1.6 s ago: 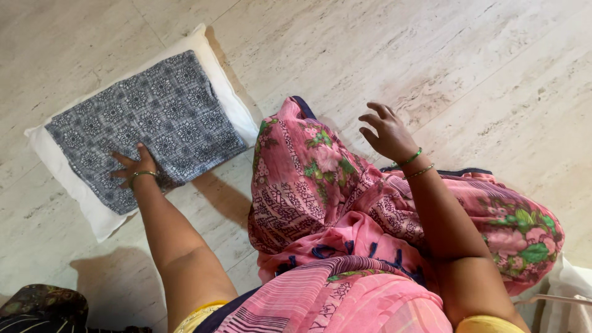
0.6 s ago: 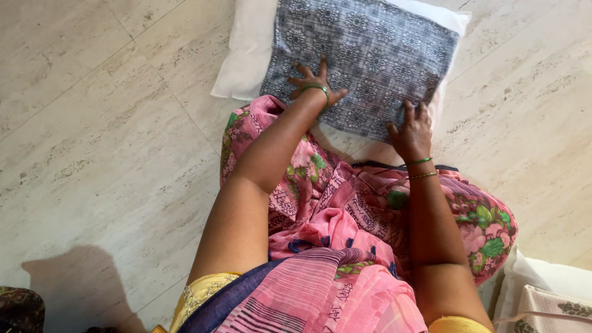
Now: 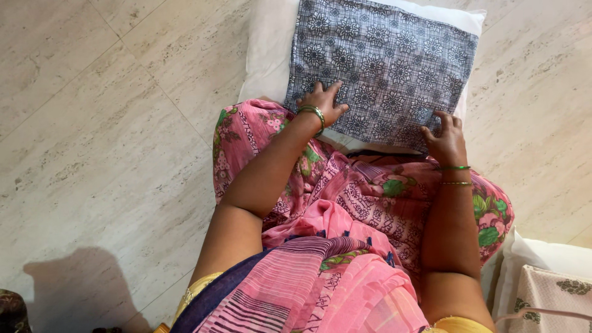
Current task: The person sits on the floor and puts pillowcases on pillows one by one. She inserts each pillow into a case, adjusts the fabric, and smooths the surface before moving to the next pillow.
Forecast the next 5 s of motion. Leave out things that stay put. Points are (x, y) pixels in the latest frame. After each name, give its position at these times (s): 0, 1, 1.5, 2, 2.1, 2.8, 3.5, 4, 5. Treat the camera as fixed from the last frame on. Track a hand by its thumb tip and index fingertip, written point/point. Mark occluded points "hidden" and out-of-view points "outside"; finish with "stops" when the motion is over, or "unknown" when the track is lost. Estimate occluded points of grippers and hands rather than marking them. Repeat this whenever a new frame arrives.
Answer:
blue-grey patterned pillowcase: (381, 74) (388, 83) (392, 84) (400, 110) (405, 131) (386, 40) (396, 51) (396, 55) (411, 93)
left hand: (347, 107)/(338, 80) (309, 89)/(291, 73) (309, 68)/(306, 60) (312, 87)/(321, 72) (299, 68)/(306, 47) (314, 62)/(292, 38) (313, 58)/(301, 40) (351, 115)/(363, 72) (327, 96)/(336, 81)
right hand: (424, 129)/(441, 112) (459, 128)/(468, 128) (478, 126)/(488, 128) (506, 140)/(517, 147) (546, 130)/(540, 134) (448, 104)/(462, 94) (500, 103)/(508, 95) (502, 107)/(509, 103) (559, 141)/(566, 137)

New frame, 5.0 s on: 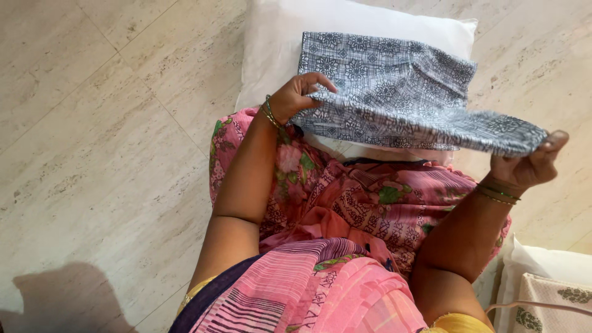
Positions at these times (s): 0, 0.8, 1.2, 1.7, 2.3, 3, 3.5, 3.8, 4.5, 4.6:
white pillow: (356, 79) (356, 79) (356, 79) (356, 79) (350, 64) (394, 132) (354, 188) stops
blue-grey patterned pillowcase: (402, 102) (382, 53) (379, 64) (343, 53) (348, 56) (349, 37) (351, 45) (347, 46) (340, 18) (326, 27)
left hand: (324, 104)/(332, 90) (260, 31)/(256, 14) (321, 94)/(304, 68) (262, 57)/(251, 37) (331, 93)/(343, 71) (309, 57)/(310, 49) (332, 90)/(327, 82) (334, 93)/(328, 86) (286, 49)/(284, 43) (292, 63)/(289, 57)
right hand: (540, 146)/(547, 141) (459, 52)/(481, 25) (422, 123)/(446, 99) (414, 102)/(435, 81) (429, 104)/(449, 108) (496, 179)/(505, 181) (440, 192)/(442, 172) (386, 95)/(396, 72) outside (381, 47)/(409, 22)

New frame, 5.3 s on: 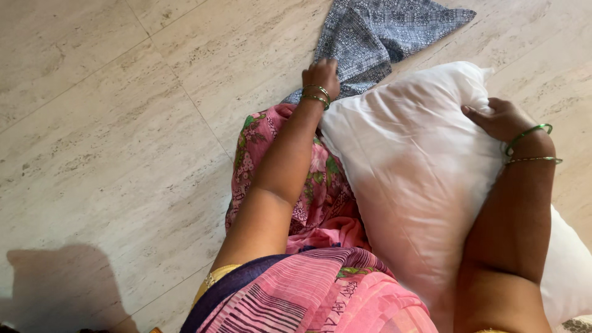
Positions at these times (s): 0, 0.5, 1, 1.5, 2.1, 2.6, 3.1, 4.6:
white pillow: (444, 194) (459, 230) (462, 244) (490, 278) (492, 280) (506, 243) (493, 208) (499, 206)
blue-grey patterned pillowcase: (375, 39) (379, 35) (371, 41) (385, 59) (392, 77) (436, 80) (452, 81) (422, 82)
left hand: (335, 80)/(334, 68) (353, 72)/(356, 67) (385, 66)/(383, 59) (408, 105)/(412, 93) (403, 120)/(409, 96) (337, 91)/(342, 75) (339, 80)/(339, 69) (382, 119)/(386, 107)
right hand: (458, 112)/(480, 105) (414, 117)/(419, 112) (390, 128)/(395, 105) (397, 120)/(427, 95) (431, 110)/(435, 105) (502, 120)/(501, 119) (518, 114)/(526, 109) (381, 122)/(386, 113)

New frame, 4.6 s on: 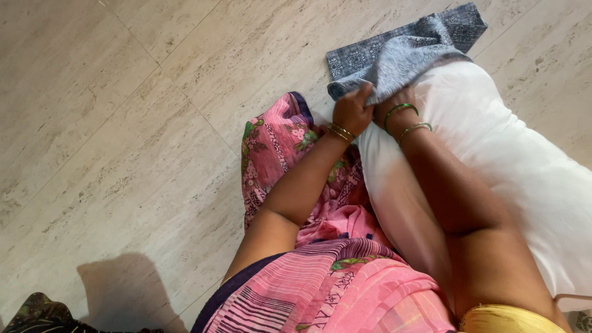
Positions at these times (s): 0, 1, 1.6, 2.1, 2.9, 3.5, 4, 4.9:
white pillow: (472, 185) (471, 199) (467, 182) (475, 185) (478, 181) (476, 188) (478, 182) (487, 186)
blue-grey patterned pillowcase: (407, 56) (391, 81) (369, 66) (404, 78) (418, 63) (393, 65) (407, 61) (402, 70)
left hand: (373, 103)/(374, 90) (359, 149)/(346, 132) (399, 51)/(400, 38) (464, 120)/(470, 115) (386, 112)/(390, 101) (359, 107)/(361, 94) (367, 109)/(352, 96) (399, 130)/(405, 118)
right hand: (374, 106)/(380, 95) (449, 97)/(469, 103) (406, 112)/(425, 90) (418, 103)/(430, 93) (492, 80)/(496, 84) (367, 133)/(380, 105) (405, 96)/(404, 91) (433, 87)/(434, 88)

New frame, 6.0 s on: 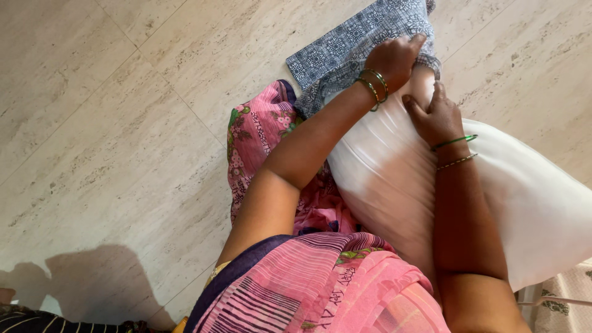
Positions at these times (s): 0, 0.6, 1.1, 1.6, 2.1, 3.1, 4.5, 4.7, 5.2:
white pillow: (444, 176) (445, 172) (441, 171) (441, 170) (444, 161) (445, 153) (440, 172) (430, 169) (441, 171)
blue-grey patterned pillowcase: (370, 48) (397, 64) (383, 50) (367, 49) (375, 40) (388, 34) (365, 55) (353, 55) (377, 65)
left hand: (408, 54)/(424, 34) (447, 126)/(456, 116) (334, 101)/(338, 90) (347, 103)/(352, 92) (349, 102)/(332, 93) (349, 95)/(345, 91) (378, 106)/(363, 84) (405, 72)/(404, 39) (467, 132)/(465, 132)
right hand: (405, 99)/(437, 85) (430, 96)/(437, 90) (429, 82)/(440, 77) (349, 116)/(355, 99) (372, 85)/(379, 71) (401, 72)/(405, 68) (432, 75)/(455, 77) (412, 79)/(437, 85) (412, 82)/(431, 68)

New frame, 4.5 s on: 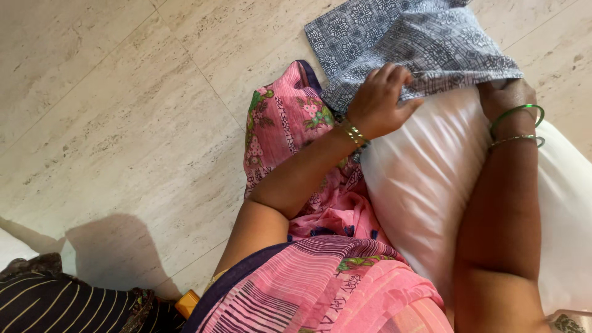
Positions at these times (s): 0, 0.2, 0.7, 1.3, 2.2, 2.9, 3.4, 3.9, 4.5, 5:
white pillow: (472, 180) (464, 178) (477, 182) (478, 184) (485, 193) (509, 189) (499, 191) (483, 188) (468, 171) (470, 170)
blue-grey patterned pillowcase: (412, 51) (397, 49) (421, 61) (426, 54) (446, 49) (488, 62) (447, 68) (436, 76) (411, 66) (408, 80)
left hand: (419, 107)/(405, 82) (452, 73)/(459, 36) (513, 143)/(509, 142) (372, 112)/(378, 95) (404, 120)/(395, 94) (435, 165)/(429, 145) (419, 151)/(401, 146) (406, 165)/(396, 162) (444, 117)/(454, 78) (507, 154)/(508, 152)
right hand: (478, 77)/(502, 81) (458, 80)/(483, 89) (459, 84)/(480, 70) (451, 77)/(474, 54) (420, 83)/(435, 57) (492, 66)/(508, 43) (476, 91)/(485, 81) (519, 96)/(516, 100) (480, 92)/(473, 80) (452, 115)/(456, 95)

